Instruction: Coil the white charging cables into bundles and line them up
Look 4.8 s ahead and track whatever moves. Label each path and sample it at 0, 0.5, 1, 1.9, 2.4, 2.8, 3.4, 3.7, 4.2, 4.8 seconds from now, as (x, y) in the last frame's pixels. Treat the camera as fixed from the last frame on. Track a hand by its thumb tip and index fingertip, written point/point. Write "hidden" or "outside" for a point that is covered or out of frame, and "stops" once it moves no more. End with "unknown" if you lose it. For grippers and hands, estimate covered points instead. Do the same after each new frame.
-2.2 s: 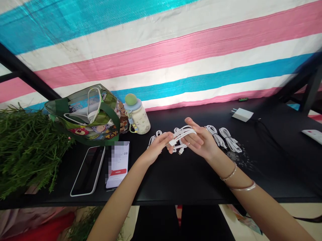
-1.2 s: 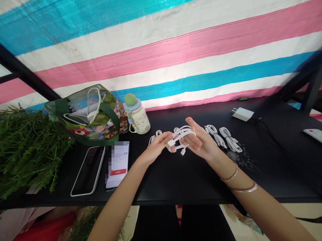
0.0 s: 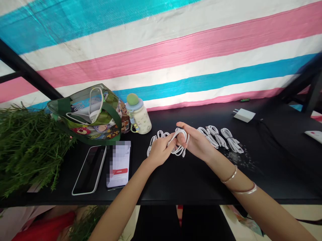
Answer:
left hand: (175, 139)/(180, 142) (176, 139)/(177, 143) (177, 138)/(178, 139) (175, 135)/(179, 135) (188, 143)/(187, 134) (184, 147)/(183, 132) (181, 140)/(182, 129) (177, 138)/(181, 129) (183, 142)/(180, 128) (178, 139)/(181, 130)
right hand: (181, 127)/(174, 125) (181, 129)/(175, 127) (179, 129)/(178, 128) (181, 126)/(181, 126) (183, 123)/(184, 124) (182, 123)/(184, 124) (185, 123)/(186, 123) stops

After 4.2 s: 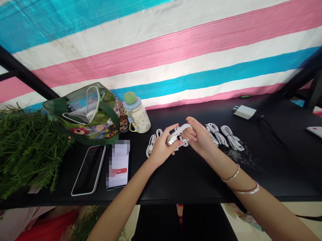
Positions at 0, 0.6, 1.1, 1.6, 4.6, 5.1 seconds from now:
left hand: (182, 141)/(180, 126) (177, 138)/(180, 128) (177, 135)/(180, 129) (175, 137)/(179, 131) (169, 133)/(171, 130) (168, 133)/(171, 130)
right hand: (183, 119)/(186, 120) (182, 119)/(185, 121) (183, 119)/(183, 122) (178, 124)/(179, 130) (191, 110)/(185, 110) (184, 124)/(179, 128)

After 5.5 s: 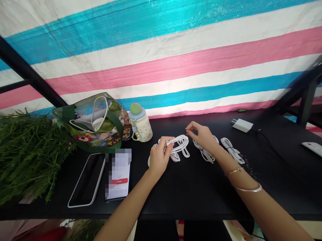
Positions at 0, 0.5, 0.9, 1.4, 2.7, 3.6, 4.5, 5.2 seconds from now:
white charging cable: (178, 143) (182, 147) (177, 144) (169, 139) (172, 145) stops
black twist tie: (187, 129) (177, 141) (173, 141) hidden hidden hidden hidden hidden
left hand: (172, 143)/(174, 140) (177, 142)/(177, 145) (172, 139)/(174, 137) (166, 134)/(167, 134) (170, 143)/(175, 142) (177, 148)/(176, 145) stops
right hand: (185, 131)/(185, 133) (175, 137)/(179, 140) (174, 140)/(178, 143) (172, 145)/(170, 143) (173, 142)/(174, 147) (173, 141)/(175, 144) (176, 141)/(180, 146) (176, 139)/(178, 143)

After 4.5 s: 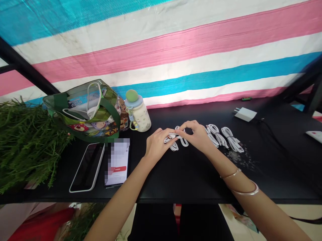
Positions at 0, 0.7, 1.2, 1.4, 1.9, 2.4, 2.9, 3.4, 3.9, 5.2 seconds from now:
white charging cable: (172, 137) (172, 136) (171, 137) (171, 136) (171, 136) (173, 132) (173, 132) (173, 132) (174, 130) (175, 129)
left hand: (176, 137)/(175, 134) (175, 136)/(174, 132) (173, 136)/(173, 134) (172, 136)/(174, 135) (172, 136)/(173, 133) (174, 134)/(175, 127) (171, 134)/(174, 127) (168, 133)/(176, 130) (168, 132)/(174, 129) (170, 133)/(177, 127)
right hand: (175, 130)/(178, 135) (174, 128)/(176, 132) (175, 131)/(173, 134) (175, 132)/(173, 135) (176, 131)/(175, 136) (177, 126)/(176, 129) stops

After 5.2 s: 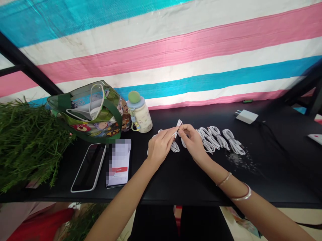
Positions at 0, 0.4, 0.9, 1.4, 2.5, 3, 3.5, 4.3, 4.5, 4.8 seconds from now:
white charging cable: (177, 131) (178, 129) (175, 134) (169, 138) (170, 134) (168, 135) (173, 132) (173, 135) (174, 132) (175, 133)
black twist tie: (177, 131) (176, 131) (176, 132) (169, 137) (172, 134) (170, 136) (175, 132) hidden hidden hidden
left hand: (172, 134)/(178, 128) (178, 137)/(184, 129) (165, 129)/(169, 128) (166, 131)/(165, 135) (171, 131)/(169, 133) (168, 131)/(166, 136) (176, 130)/(173, 134) (176, 132)/(170, 140) (176, 133)/(174, 136) (176, 134)/(176, 136)
right hand: (177, 128)/(178, 131) (179, 127)/(180, 131) (176, 130)/(177, 133) (172, 135)/(172, 140) (175, 133)/(173, 137) (173, 134)/(172, 139) (178, 130)/(176, 133) (177, 132)/(176, 135) (178, 130)/(178, 133) (178, 130)/(178, 132)

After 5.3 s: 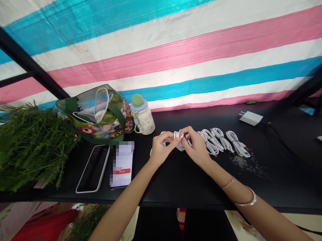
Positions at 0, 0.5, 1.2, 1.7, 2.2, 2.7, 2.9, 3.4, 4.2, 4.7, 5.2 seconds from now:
white charging cable: (178, 136) (180, 135) (181, 132) (180, 131) (178, 132) (175, 130) (175, 129) (177, 131) (191, 133) (192, 135) (193, 137)
left hand: (181, 138)/(181, 141) (181, 138)/(183, 141) (180, 138)/(183, 139) (180, 137)/(181, 140) (180, 138)/(177, 142) (173, 131)/(174, 136) (171, 130)/(173, 135) (172, 133)/(172, 130) (178, 143)/(182, 145) (172, 139)/(177, 140) (172, 141)/(176, 141)
right hand: (181, 136)/(180, 138) (180, 134)/(182, 136) (182, 132)/(183, 133) (183, 130)/(182, 133) (181, 132)/(181, 135) (181, 133)/(180, 132) (183, 131)/(180, 129) (177, 133)/(177, 131) (187, 131)/(193, 134) stops

